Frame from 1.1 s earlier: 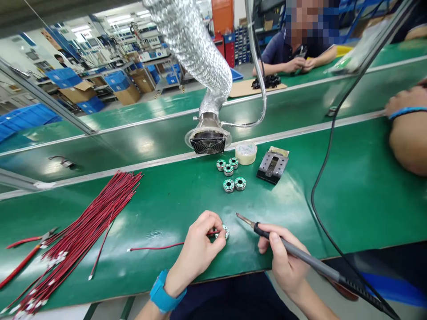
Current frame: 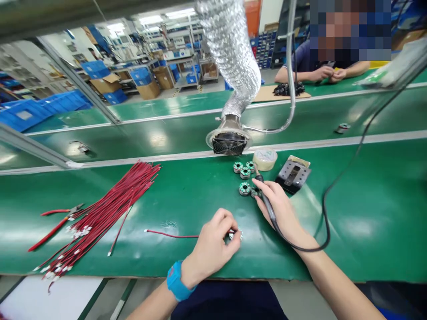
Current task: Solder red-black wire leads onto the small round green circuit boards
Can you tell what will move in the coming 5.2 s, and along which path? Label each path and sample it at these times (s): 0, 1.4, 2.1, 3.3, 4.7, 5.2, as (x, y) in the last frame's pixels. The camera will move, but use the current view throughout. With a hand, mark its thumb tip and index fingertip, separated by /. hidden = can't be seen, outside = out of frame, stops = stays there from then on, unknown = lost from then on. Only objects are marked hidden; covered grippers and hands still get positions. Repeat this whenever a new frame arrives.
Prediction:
soldering iron: (266, 201) (256, 229) (261, 243) (262, 250) (314, 268) (319, 268)
round green circuit board: (235, 235) (170, 149) stops
round green circuit board: (256, 190) (245, 218) (248, 229) (241, 234) (235, 235) (233, 234)
red-black wire lead: (183, 236) (168, 167) stops
red-black wire lead: (120, 229) hidden (175, 224) (224, 232) hidden hidden
left hand: (238, 235)/(239, 233) (130, 190)/(133, 194) (224, 212)/(224, 204) (239, 230)/(239, 236) (240, 232)/(241, 239) (241, 233)/(241, 238)
right hand: (259, 196)/(252, 180) (246, 225)/(242, 208) (245, 236)/(246, 216) (241, 239)/(247, 216) (291, 245)/(274, 245) (298, 244)/(279, 245)

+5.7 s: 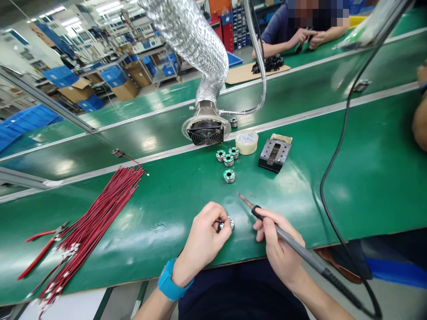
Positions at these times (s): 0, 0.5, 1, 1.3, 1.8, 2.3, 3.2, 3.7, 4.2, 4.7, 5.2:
soldering iron: (287, 238) (236, 183) (235, 180) (235, 176) (239, 182) (242, 203) (223, 222) (228, 227) (228, 230) (230, 231) (232, 230)
round green circuit board: (228, 223) (155, 188) (95, 160) (65, 146) stops
round green circuit board: (229, 176) (229, 176) (229, 176) (230, 175) (231, 175) (229, 187) (229, 183) stops
round green circuit board: (234, 122) hidden hidden hidden (172, 141) (211, 194) (216, 215) (216, 217) (217, 220) stops
red-black wire lead: hidden (139, 226) (138, 147) stops
red-black wire lead: hidden hidden hidden hidden hidden hidden (153, 194) (149, 241) (149, 251) (156, 241) (156, 243)
left hand: (225, 221)/(227, 226) (176, 174)/(174, 170) (190, 124)/(185, 124) (220, 115)/(215, 117) (181, 146)/(177, 146) (186, 192)/(178, 187) (150, 202)/(157, 199) (202, 214)/(205, 219) (205, 216)/(204, 223) (211, 214)/(209, 223) (210, 215)/(209, 222)
right hand: (264, 219)/(256, 210) (227, 178)/(223, 162) (231, 176)/(224, 165) (233, 175)/(225, 164) (232, 179)/(226, 166) (226, 196)/(225, 177) (218, 219)/(204, 205) (219, 221)/(209, 204) (217, 225)/(212, 205) (220, 228)/(209, 206) (218, 226)/(214, 204)

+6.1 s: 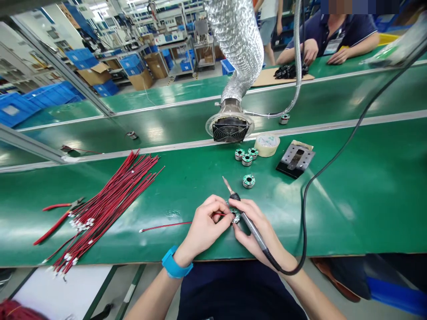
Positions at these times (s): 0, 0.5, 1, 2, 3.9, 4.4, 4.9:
soldering iron: (252, 228) (307, 256) (303, 254) (307, 244) hidden hidden (260, 187)
round green circuit board: (235, 216) (236, 216) (236, 217) (241, 216) (163, 119) stops
round green circuit board: (284, 118) (284, 118) (284, 118) (284, 118) hidden hidden (218, 182)
red-black wire lead: (180, 223) (186, 218) (186, 218) (190, 220) (153, 146) stops
left hand: (232, 215)/(231, 219) (237, 215)/(234, 222) (235, 215)/(233, 221) (233, 216)/(233, 220) (218, 126)/(216, 122) (215, 134)/(213, 132) (233, 186)/(222, 176)
right hand: (236, 222)/(229, 201) (279, 236)/(270, 231) (276, 237)/(267, 232) (283, 229)/(272, 224) unknown

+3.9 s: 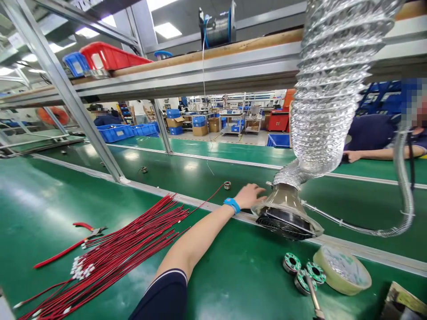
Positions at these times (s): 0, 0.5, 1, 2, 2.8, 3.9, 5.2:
round green circuit board: hidden hidden (257, 295) outside outside outside outside
red-black wire lead: hidden hidden hidden (202, 224) outside outside outside
left hand: (263, 199)/(261, 193) (257, 207)/(256, 203) outside/(260, 284) (202, 243)/(204, 245) outside outside outside

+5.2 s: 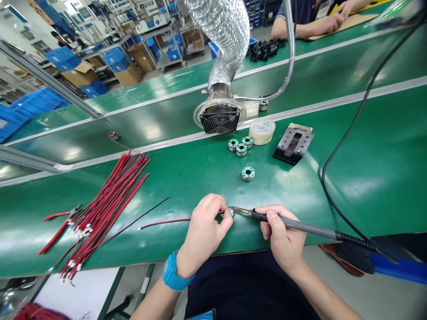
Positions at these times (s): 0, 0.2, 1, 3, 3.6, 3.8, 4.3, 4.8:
soldering iron: (297, 226) (303, 223) (280, 210) (260, 175) (261, 163) (263, 180) (229, 193) (239, 214)
round green circuit board: (228, 212) (232, 212) (233, 218) (141, 127) stops
round green circuit board: (264, 105) (264, 105) (264, 105) (187, 138) (214, 172) (225, 187) (225, 187) (231, 203)
red-black wire lead: (177, 220) (177, 221) (170, 223) (144, 127) stops
red-black wire lead: (125, 228) (125, 228) (125, 228) (125, 228) (125, 228) (125, 228) (125, 228) (132, 218)
left hand: (226, 209)/(225, 217) (225, 209)/(226, 217) (225, 209)/(226, 212) (193, 144)/(191, 143) (241, 229)/(242, 210) unknown
right hand: (269, 210)/(256, 213) (279, 207)/(265, 210) (261, 191)/(253, 179) (249, 170)/(246, 155) (249, 176)/(251, 157) (249, 178)/(250, 160) (217, 194)/(212, 176) (229, 209)/(219, 193)

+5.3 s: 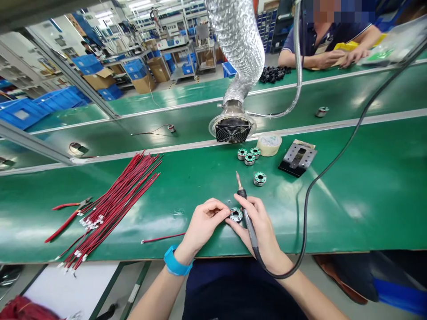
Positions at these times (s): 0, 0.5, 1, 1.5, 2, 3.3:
soldering iron: (249, 222) (307, 241) (305, 241) (304, 234) (308, 236) (266, 193)
round green circuit board: (236, 214) (236, 216) (236, 216) (236, 216) (237, 216) (203, 172)
red-black wire lead: (177, 235) (189, 237) (191, 235) (191, 235) (191, 231) (179, 219)
left hand: (231, 210)/(229, 216) (237, 214)/(237, 219) (236, 214)/(236, 219) (235, 214)/(236, 219) (235, 214)/(237, 219) (212, 172)/(207, 172)
right hand: (232, 217)/(235, 196) (288, 224)/(273, 225) (280, 223)/(268, 225) (282, 218)/(268, 220) (287, 218)/(272, 221) (260, 185)/(251, 172)

